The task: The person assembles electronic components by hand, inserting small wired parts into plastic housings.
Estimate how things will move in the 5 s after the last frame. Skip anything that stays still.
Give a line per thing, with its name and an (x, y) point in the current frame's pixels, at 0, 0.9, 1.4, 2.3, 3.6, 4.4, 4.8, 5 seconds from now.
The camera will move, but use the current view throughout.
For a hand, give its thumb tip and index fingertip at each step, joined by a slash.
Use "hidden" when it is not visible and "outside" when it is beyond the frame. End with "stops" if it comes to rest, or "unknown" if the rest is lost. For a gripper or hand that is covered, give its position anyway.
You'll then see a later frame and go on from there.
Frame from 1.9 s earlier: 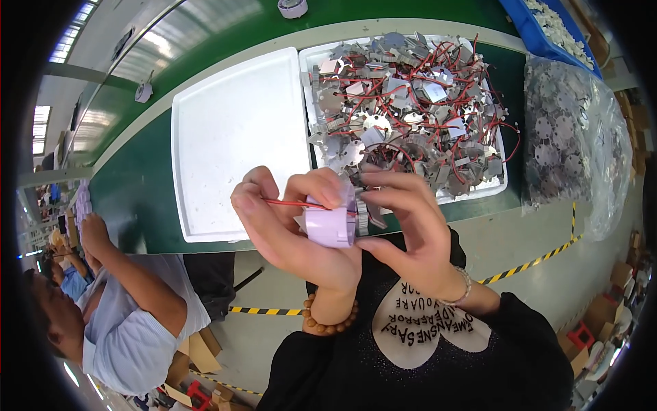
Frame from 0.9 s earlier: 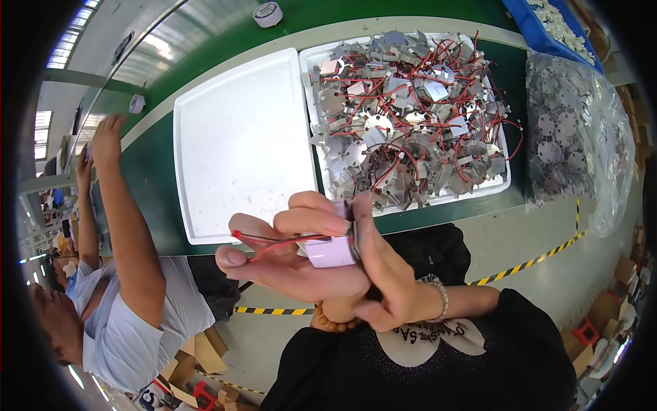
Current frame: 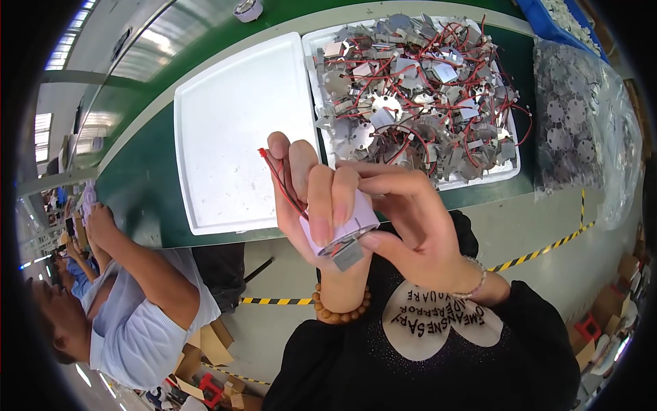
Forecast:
lilac plastic housing: (344, 223) (335, 23) outside outside stops
metal plate part with red wires: (346, 250) (338, 37) (312, 13) outside stops
lilac plastic housing: hidden outside outside (223, 167) (291, 190) (302, 189) stops
left hand: (273, 163)/(280, 151) (186, 66)/(197, 55) (232, 3)/outside (230, 174)/(244, 147) (286, 198)/(284, 165) (302, 195)/(299, 165) (307, 190)/(303, 161) unknown
right hand: (367, 242)/(367, 182) (349, 67)/(345, 18) outside (397, 73)/(391, 59) (418, 75)/(420, 64) (405, 75)/(403, 63) (415, 83)/(415, 70) (414, 74)/(417, 62)

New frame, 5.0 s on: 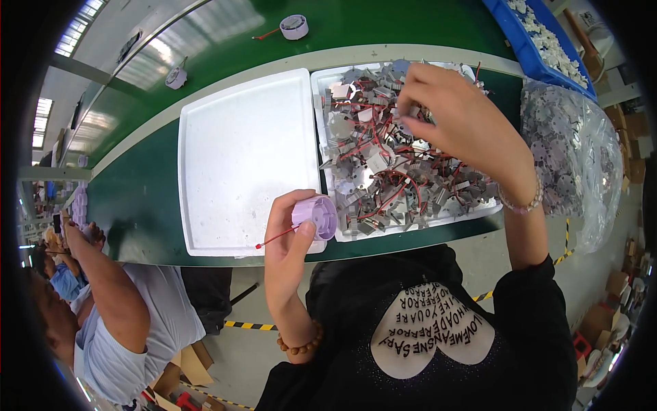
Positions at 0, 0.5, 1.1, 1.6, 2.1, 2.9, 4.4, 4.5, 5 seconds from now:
lilac plastic housing: (315, 217) (313, 217) (304, 221) (359, 225) (385, 224) (394, 227) (335, 251) (334, 251) (328, 266)
metal plate part with red wires: hidden (370, 132) (426, 226) hidden hidden hidden (355, 238) (353, 241) (346, 256)
right hand: (416, 121)/(419, 110) (410, 97)/(405, 84) (449, 224)/(448, 207) (390, 244)/(395, 226) (408, 239)/(411, 216) (410, 247)/(424, 221) (373, 260)/(359, 237) (371, 262)/(355, 240) (350, 311)/(345, 250)

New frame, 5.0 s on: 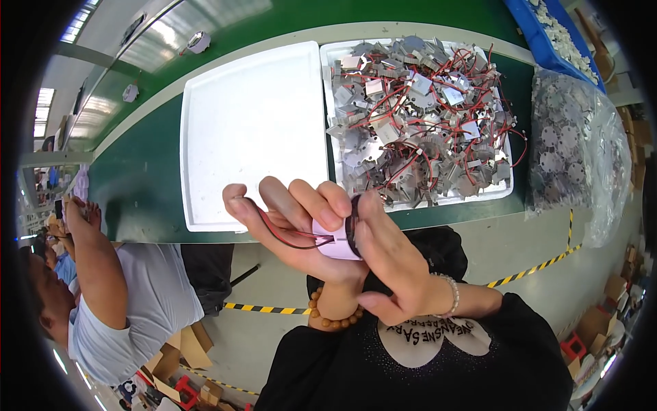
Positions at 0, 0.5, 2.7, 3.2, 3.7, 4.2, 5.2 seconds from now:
lilac plastic housing: (335, 237) (351, 209) hidden hidden hidden hidden hidden
metal plate part with red wires: (354, 227) (377, 213) hidden hidden hidden hidden hidden
left hand: (229, 213)/(238, 188) (226, 195)/(232, 175) unknown
right hand: (356, 289)/(354, 220) (367, 228)/(351, 184) (487, 184)/(502, 176) (484, 173)/(478, 163) (423, 312)/(413, 310) (469, 350)/(459, 346) (612, 265)/(602, 255)

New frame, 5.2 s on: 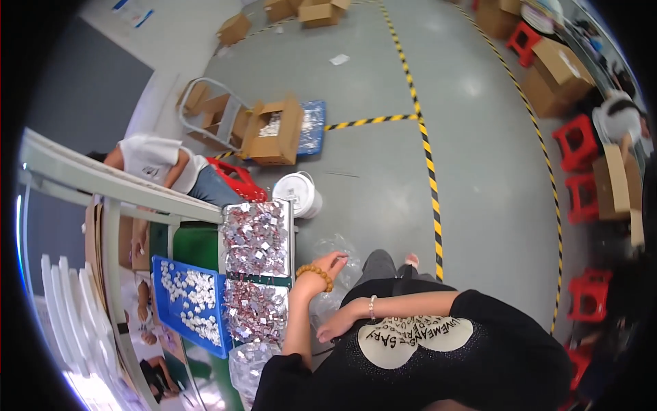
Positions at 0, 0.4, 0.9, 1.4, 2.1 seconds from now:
left hand: (344, 262)/(342, 257) (320, 209)/(319, 211) (315, 128)/(316, 126) (301, 50)/(300, 52) (257, 34)/(257, 37)
right hand: (322, 343)/(320, 341) (370, 189)/(374, 191) (356, 82)/(359, 87) outside outside

